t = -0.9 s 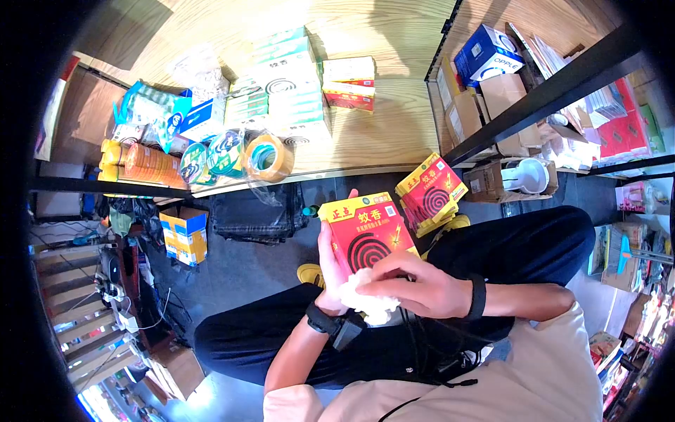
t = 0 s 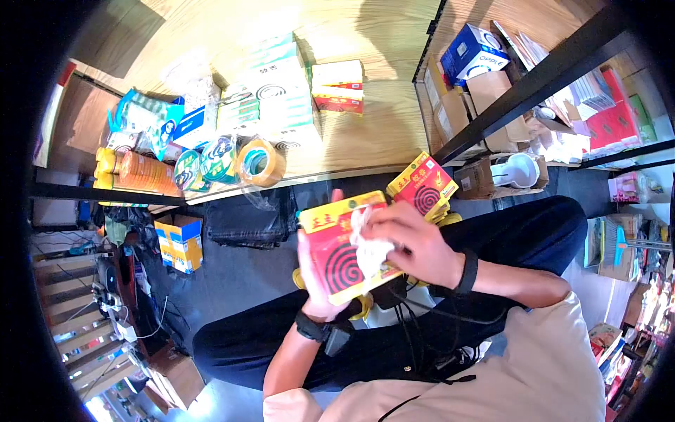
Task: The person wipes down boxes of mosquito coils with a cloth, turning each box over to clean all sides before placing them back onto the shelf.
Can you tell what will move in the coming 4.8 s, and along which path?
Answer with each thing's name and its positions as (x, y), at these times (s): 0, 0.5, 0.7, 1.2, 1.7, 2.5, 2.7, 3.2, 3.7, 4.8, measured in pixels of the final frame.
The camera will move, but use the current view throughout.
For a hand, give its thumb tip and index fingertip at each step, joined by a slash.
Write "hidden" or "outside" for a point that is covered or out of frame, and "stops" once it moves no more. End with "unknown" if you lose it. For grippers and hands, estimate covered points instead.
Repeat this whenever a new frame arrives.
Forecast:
red and yellow mosquito coil box: (349, 247) (351, 244) (366, 251) (370, 255) (411, 161) (415, 191) (426, 177) stops
red and yellow mosquito coil box: (339, 101) (339, 101) (339, 101) (339, 101) (339, 101) (339, 101) (339, 101) (339, 101) (375, 125) (369, 216)
crumpled white cloth: (369, 243) (417, 205) (397, 250) (395, 260) hidden hidden hidden (372, 116) (427, 119) (360, 280)
left hand: (294, 222)/(342, 193) (298, 218)/(337, 192) (318, 223)/(357, 203) (331, 230)/(373, 218) (416, 269)/(422, 247) (410, 265)/(417, 258) (406, 260)/(409, 249) (378, 249)/(384, 246) (337, 225)/(321, 212) (332, 225)/(356, 218)
right hand: (381, 249)/(369, 233) (423, 192)/(413, 189) (388, 251)/(378, 229) (390, 295)/(364, 207) (432, 187)/(398, 127) (441, 190)/(405, 161) (419, 186)/(404, 147) (348, 99)/(350, 86) (395, 106)/(400, 97) (377, 269)/(348, 242)

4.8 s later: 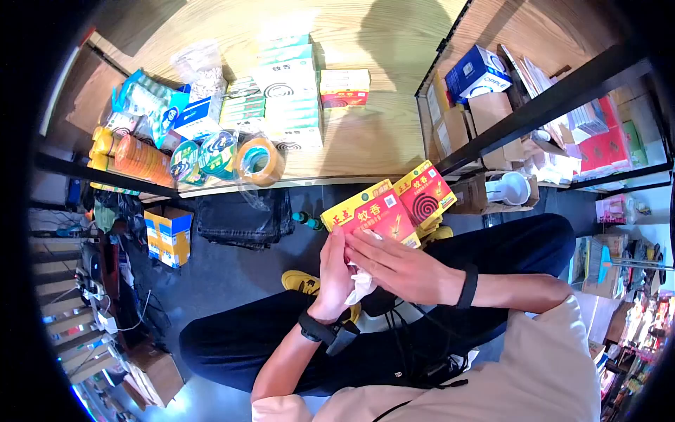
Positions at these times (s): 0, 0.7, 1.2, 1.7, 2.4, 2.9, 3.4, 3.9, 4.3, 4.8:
red and yellow mosquito coil box: (370, 222) (374, 228) (367, 237) (378, 225) (361, 212) (378, 224) (378, 231) (387, 221) (387, 215) (380, 242)
crumpled white cloth: (362, 283) (409, 180) (384, 216) (428, 209) (422, 212) (423, 197) (411, 194) (429, 194) (434, 172) (385, 227)
left hand: (336, 227)/(359, 223) (375, 245)/(363, 222) (371, 242)/(358, 224) (371, 249)/(387, 222) (348, 234)/(322, 206) (369, 256)/(353, 217) (368, 256)/(350, 221) (361, 241)/(341, 202) (374, 252)/(360, 225) (379, 254)/(373, 230)
right hand: (378, 274)/(352, 245) (440, 173)/(421, 149) (405, 213)/(387, 193) (431, 174)/(408, 183) (415, 201)/(401, 185) (410, 207)/(405, 185) (407, 205)/(401, 174) (411, 208)/(409, 180) (426, 176)/(425, 149) (400, 230)/(377, 203)

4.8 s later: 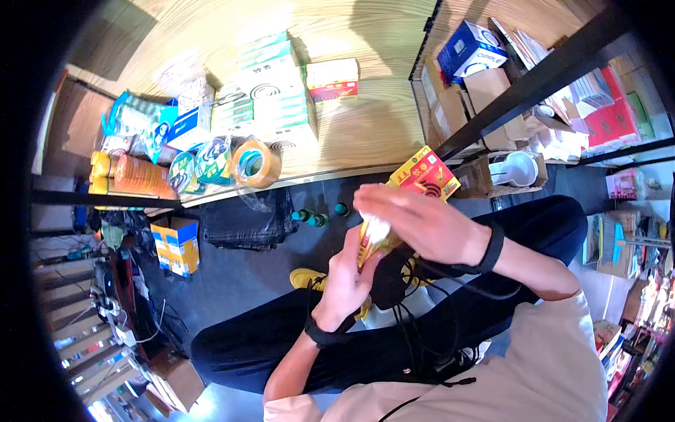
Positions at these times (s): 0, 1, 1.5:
red and yellow mosquito coil box: (377, 238) (384, 206) (380, 191)
crumpled white cloth: (374, 226) (356, 248) (406, 181)
left hand: (376, 252)/(368, 227) (382, 264)/(366, 223) (348, 240)/(349, 205)
right hand: (392, 227)/(364, 202) (386, 254)/(356, 240) (405, 204)/(403, 167)

